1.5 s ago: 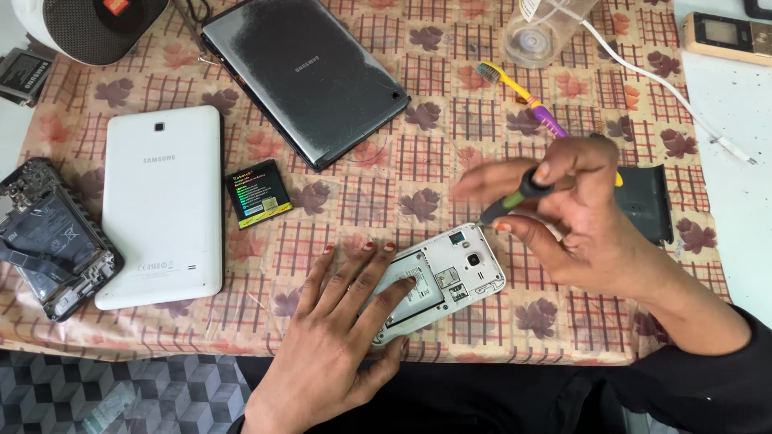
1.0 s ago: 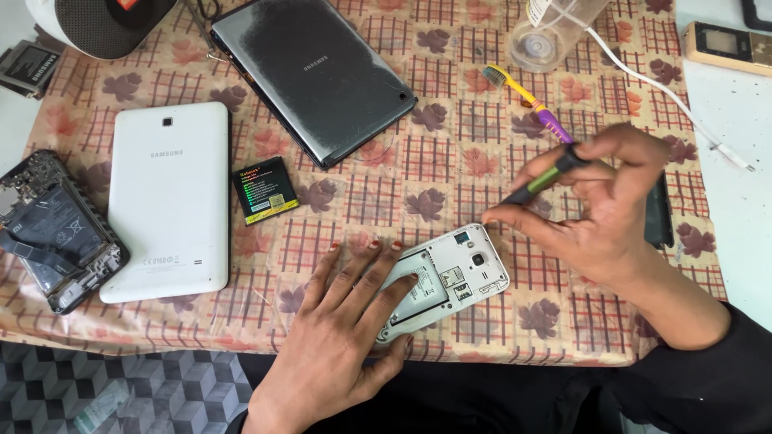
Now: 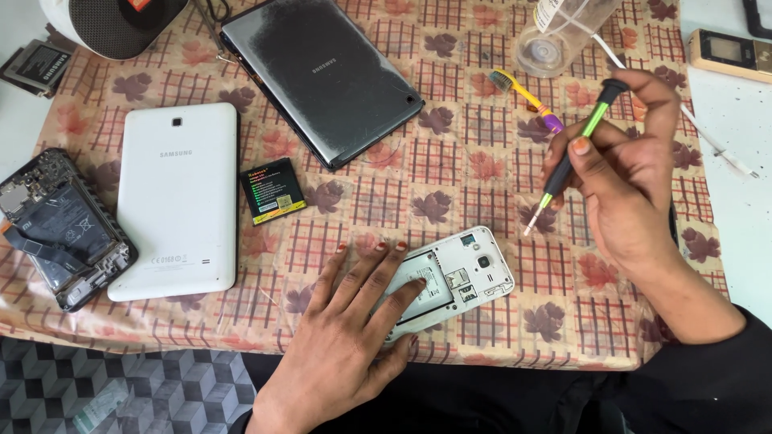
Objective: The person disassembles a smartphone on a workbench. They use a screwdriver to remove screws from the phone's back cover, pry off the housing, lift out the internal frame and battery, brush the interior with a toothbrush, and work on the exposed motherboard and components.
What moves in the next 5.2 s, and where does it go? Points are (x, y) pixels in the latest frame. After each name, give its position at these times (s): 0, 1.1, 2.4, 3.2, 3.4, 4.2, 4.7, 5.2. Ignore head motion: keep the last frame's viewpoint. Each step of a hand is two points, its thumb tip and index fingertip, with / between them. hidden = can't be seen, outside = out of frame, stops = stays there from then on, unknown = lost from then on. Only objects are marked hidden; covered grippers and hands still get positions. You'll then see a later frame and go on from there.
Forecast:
white smartphone with back cover removed: (438, 286) (427, 277) (413, 259) (431, 262) (430, 268) (437, 272) stops
green and black screwdriver: (578, 147) (521, 191) (548, 149) stops
yellow and purple toothbrush: (551, 122) (551, 122) (569, 121) (508, 211) (506, 230) (506, 212) stops
left hand: (412, 341)/(415, 282) (446, 355)/(429, 323) (412, 334)/(403, 292) (428, 338)/(409, 305) (412, 341)/(367, 273) (418, 334)/(358, 267) (418, 336)/(360, 266) (411, 338)/(344, 245)
right hand: (570, 138)/(612, 86) (514, 209)/(552, 132) (596, 154)/(611, 141) (548, 220)/(531, 200) (545, 233)/(527, 213) (537, 218)/(527, 203) (533, 226)/(521, 207) (540, 219)/(530, 205)

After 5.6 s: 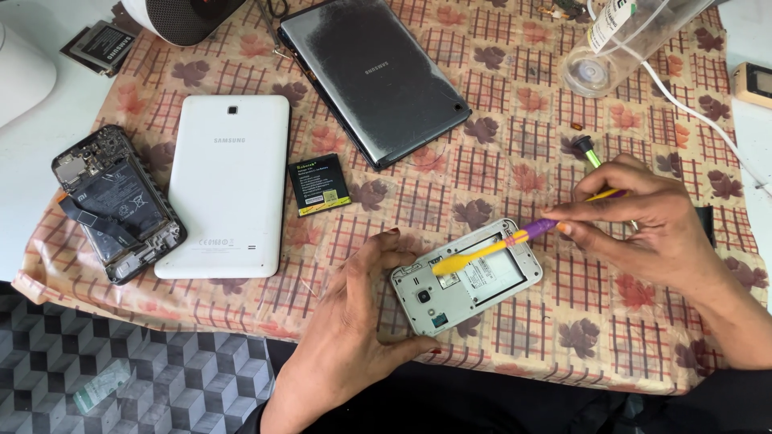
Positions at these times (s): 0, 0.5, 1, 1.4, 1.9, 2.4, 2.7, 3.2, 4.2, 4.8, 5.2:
yellow and purple toothbrush: (537, 229) (541, 227) (529, 234) (544, 230) (544, 229) (540, 255) (536, 265) (528, 271) (501, 254) (531, 229) (526, 229)
right hand: (568, 240)/(561, 220) (571, 244)/(567, 220) (567, 243)/(559, 222) (575, 241)/(567, 219) (572, 239)/(567, 220) (568, 259)/(556, 240) (566, 270)/(554, 251) (562, 275)/(554, 260) (535, 264)/(520, 243) (563, 238)/(555, 220) (564, 239)/(555, 218)

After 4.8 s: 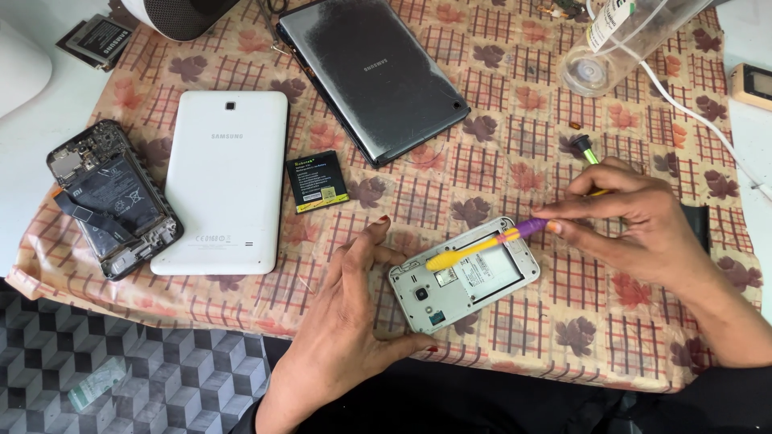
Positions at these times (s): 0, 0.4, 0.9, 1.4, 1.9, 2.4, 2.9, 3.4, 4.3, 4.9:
yellow and purple toothbrush: (528, 228) (524, 228) (522, 235) (540, 230) (546, 224) (550, 230) (549, 231) (545, 235) (538, 229) (549, 243)
right hand: (560, 237)/(553, 219) (561, 238)/(553, 217) (556, 242)/(548, 224) (575, 242)/(567, 218) (579, 233)/(568, 211) (584, 239)/(571, 214) (579, 243)/(568, 220) (571, 245)/(563, 224) (569, 240)/(559, 219) (577, 249)/(560, 230)

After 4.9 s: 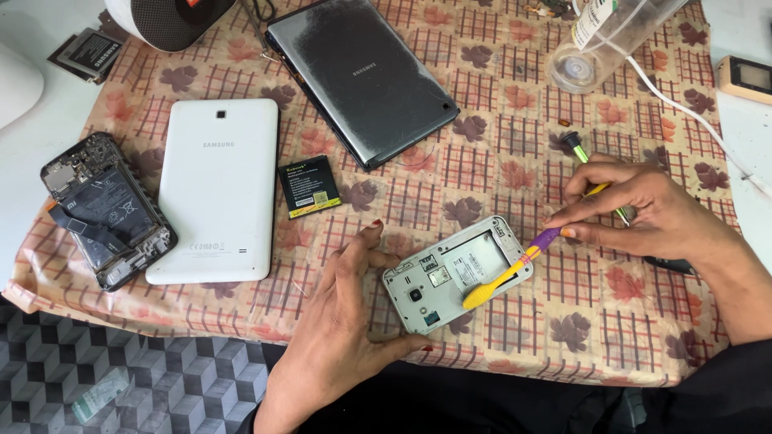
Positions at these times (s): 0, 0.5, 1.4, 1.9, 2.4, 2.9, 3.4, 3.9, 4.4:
green and black screwdriver: (584, 157) (584, 157) (584, 157) (584, 157) (583, 186) (600, 200) (618, 194) (618, 190) (619, 206)
yellow and purple toothbrush: (544, 240) (535, 229) (553, 205) (596, 125) stops
left hand: (424, 347)/(366, 232) (415, 342)/(352, 231) (414, 344)/(350, 232) (412, 342)/(362, 231) (402, 317)/(390, 239) (405, 320)/(409, 270) stops
right hand: (573, 245)/(555, 226) (561, 233)/(547, 215) (575, 210)/(564, 196) (620, 152)/(613, 137) (567, 195)/(571, 178) (556, 218)/(585, 133) (559, 215)/(602, 164) (561, 210)/(609, 162) (551, 229)/(603, 187)

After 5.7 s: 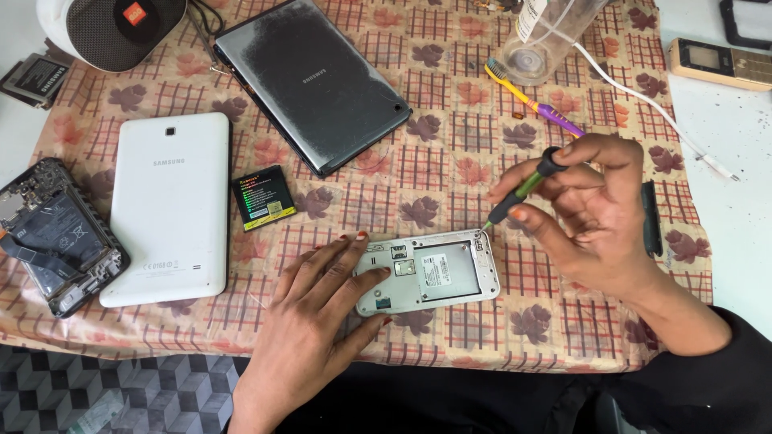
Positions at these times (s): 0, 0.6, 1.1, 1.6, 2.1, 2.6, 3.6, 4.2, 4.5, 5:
white smartphone with back cover removed: (426, 272) (426, 272) (427, 272) (430, 272) (429, 273) (431, 272) (410, 260) stops
green and black screwdriver: (520, 193) (528, 190) (512, 221) (471, 227) (452, 227) (495, 220) (550, 212) (536, 218) (538, 219) (520, 218)
left hand: (383, 320)/(379, 274) (384, 320)/(381, 272) (385, 319)/(380, 273) (391, 319)/(385, 269) (390, 319)/(384, 272) (392, 319)/(385, 270) (382, 315)/(357, 264) stops
right hand: (519, 208)/(559, 158) (527, 209)/(574, 152) (489, 239)/(491, 160) (507, 234)/(464, 195) (498, 253)/(472, 219) (488, 239)/(484, 193) (538, 223)/(581, 171) (519, 237)/(585, 187) (516, 241)/(579, 188) (504, 244)/(552, 190)

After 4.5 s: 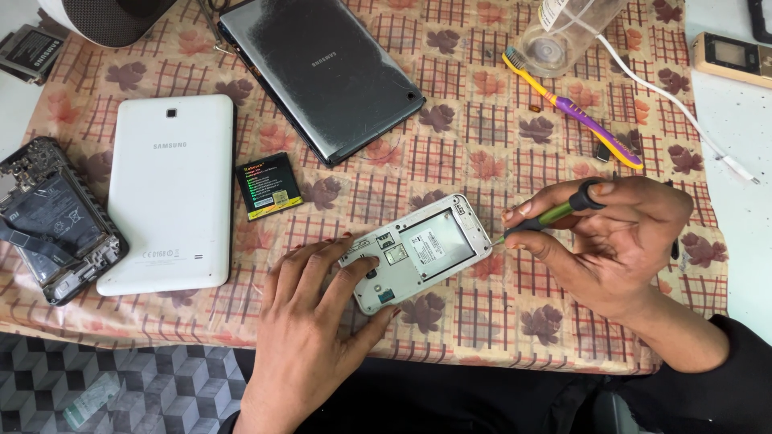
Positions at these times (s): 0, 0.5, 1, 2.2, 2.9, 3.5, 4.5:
green and black screwdriver: (549, 217) (531, 215) (513, 219) (524, 199) (530, 190) (529, 185) (529, 194)
left hand: (388, 311)/(365, 258) (386, 310)/(364, 258) (380, 311)/(359, 257) (411, 333)/(375, 270) (415, 342)/(395, 276) (420, 339)/(401, 273) (417, 344)/(408, 270)
right hand: (525, 238)/(595, 187) (512, 241)/(567, 188) (506, 239)/(535, 194) (522, 212)/(558, 163) (524, 206)/(566, 154) (522, 208)/(567, 148) (523, 212)/(560, 159)

